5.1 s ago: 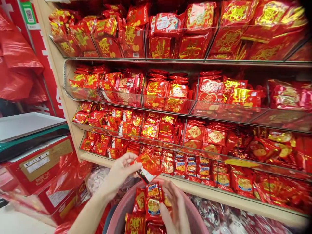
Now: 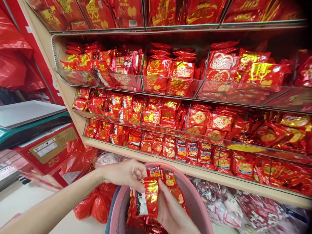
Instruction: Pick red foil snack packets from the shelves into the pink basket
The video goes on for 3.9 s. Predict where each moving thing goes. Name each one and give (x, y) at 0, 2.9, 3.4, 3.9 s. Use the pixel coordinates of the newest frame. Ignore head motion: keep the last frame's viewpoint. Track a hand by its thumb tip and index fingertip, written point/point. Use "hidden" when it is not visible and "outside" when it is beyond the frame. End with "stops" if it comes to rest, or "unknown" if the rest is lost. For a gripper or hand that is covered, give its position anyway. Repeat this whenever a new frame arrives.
left hand: (147, 192)/(145, 183) (112, 101)/(115, 96) (109, 101)/(107, 95) (122, 129)/(113, 126)

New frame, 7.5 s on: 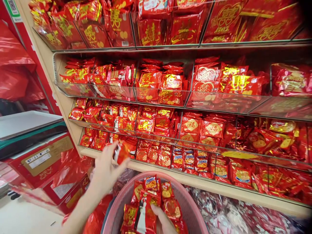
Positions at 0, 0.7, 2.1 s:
stack of red foil snack packets with wedding couple print: hidden (154, 208) outside
left hand: (128, 157)/(120, 141) (159, 215)/(149, 186) outside

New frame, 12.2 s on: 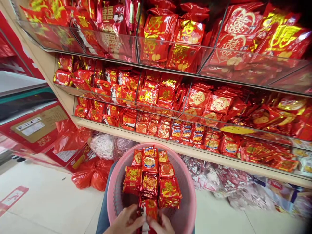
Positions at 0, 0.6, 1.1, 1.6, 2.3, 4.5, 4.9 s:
stack of red foil snack packets with wedding couple print: (148, 214) (142, 203) (147, 228) (148, 218) (148, 214) (144, 214) (144, 215)
left hand: (145, 218)/(144, 220) (131, 195)/(134, 185) (143, 225)/(151, 222) (147, 218)/(142, 200) (145, 217)/(145, 205) (136, 207)/(138, 205) (138, 210)/(141, 205)
right hand: (150, 216)/(147, 210) (164, 201)/(159, 200) (155, 216)/(150, 209) (151, 211)/(151, 206) (152, 209)/(155, 214) (145, 207)/(141, 202) (147, 207)/(143, 200)

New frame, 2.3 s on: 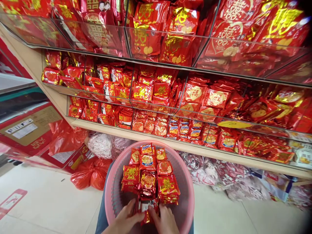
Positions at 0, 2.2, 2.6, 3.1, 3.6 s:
left hand: (143, 215)/(144, 203) (134, 204)/(136, 203) (136, 208)/(140, 202) (137, 211)/(140, 207) (137, 208)/(137, 206)
right hand: (151, 205)/(154, 210) (144, 204)/(140, 199) (145, 204)/(142, 197) (146, 204)/(142, 201) (143, 203)/(140, 198)

